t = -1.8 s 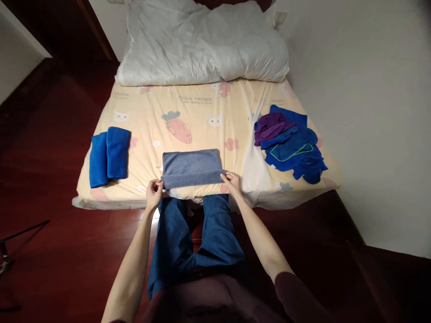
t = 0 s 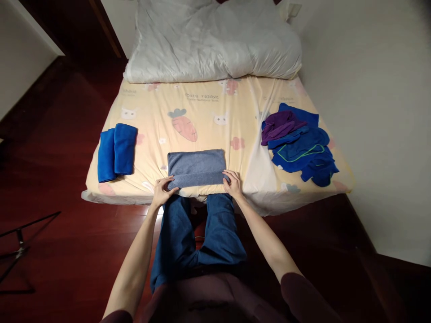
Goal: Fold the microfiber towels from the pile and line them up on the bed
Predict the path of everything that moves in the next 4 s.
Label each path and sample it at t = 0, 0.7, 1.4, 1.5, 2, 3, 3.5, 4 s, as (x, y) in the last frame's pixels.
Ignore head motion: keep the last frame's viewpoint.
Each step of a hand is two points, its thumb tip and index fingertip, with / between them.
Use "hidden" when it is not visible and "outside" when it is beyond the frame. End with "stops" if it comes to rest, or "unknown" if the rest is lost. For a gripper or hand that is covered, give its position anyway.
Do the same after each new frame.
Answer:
left hand: (176, 187)/(175, 180) (169, 180)/(169, 179) (168, 179)/(164, 176) (167, 179)/(164, 176) (170, 181)/(166, 177) (170, 184)/(173, 176) (169, 167)/(167, 163) (168, 167)/(167, 165)
right hand: (225, 178)/(221, 173) (227, 175)/(227, 177) (226, 175)/(228, 175) (226, 175)/(228, 176) (225, 176)/(228, 176) (226, 181)/(221, 172) (223, 164)/(226, 168) (222, 164)/(224, 167)

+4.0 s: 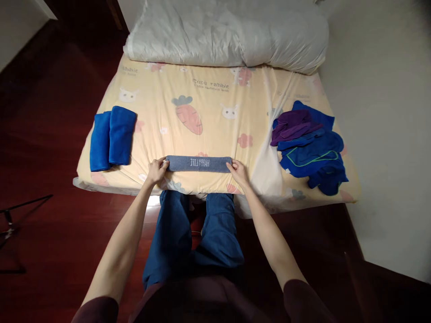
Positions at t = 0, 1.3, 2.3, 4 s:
grey-blue towel: (199, 164) (201, 169) (193, 154) (139, 136)
left hand: (168, 161)/(167, 158) (176, 176)/(179, 170) (175, 150)/(173, 148) (127, 123)/(123, 108)
right hand: (227, 163)/(229, 165) (226, 168)/(219, 163) (216, 173)/(209, 166) (137, 162)/(146, 144)

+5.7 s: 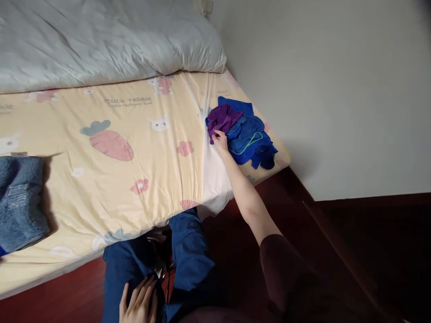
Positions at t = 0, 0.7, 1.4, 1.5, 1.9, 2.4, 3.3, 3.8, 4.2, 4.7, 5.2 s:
purple towel: (222, 120) (176, 221) outside outside outside outside outside outside outside (103, 206) (131, 216)
left hand: (151, 301)/(162, 285) (142, 322)/(141, 292) outside outside outside outside unknown
right hand: (212, 135)/(210, 132) outside outside outside outside outside (143, 289)/(137, 291) (177, 283)/(169, 285) (195, 212)/(189, 207) (276, 145)/(266, 142) (312, 151)/(301, 148)

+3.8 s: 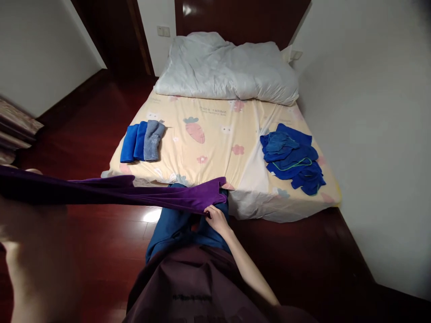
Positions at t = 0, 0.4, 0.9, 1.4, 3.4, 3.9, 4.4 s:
purple towel: (135, 193) (132, 177) (205, 148) (212, 160) (216, 121) (214, 157) (215, 160)
right hand: (208, 216)/(203, 213) (240, 175)/(236, 173) (311, 144)/(305, 143) (333, 150)/(330, 152) (303, 142)/(303, 137) (264, 178)/(265, 180) (268, 184)/(268, 183)

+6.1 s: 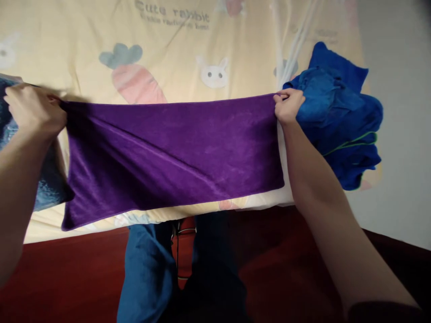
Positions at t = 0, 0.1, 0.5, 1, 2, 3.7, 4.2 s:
purple towel: (182, 154) (180, 155) (177, 156) (177, 156) (177, 156) (177, 156) (169, 159)
right hand: (279, 90)/(275, 97) (280, 91)/(277, 96) (223, 130)/(221, 116) (233, 142)/(237, 122) (208, 272)/(210, 249) (188, 111)/(182, 111) unknown

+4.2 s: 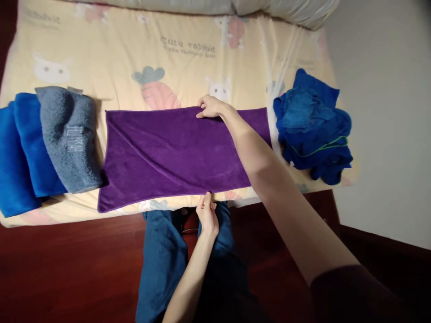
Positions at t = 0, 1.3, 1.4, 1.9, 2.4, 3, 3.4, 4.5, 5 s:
purple towel: (185, 154) (135, 111) hidden hidden hidden hidden hidden (193, 134) (190, 167)

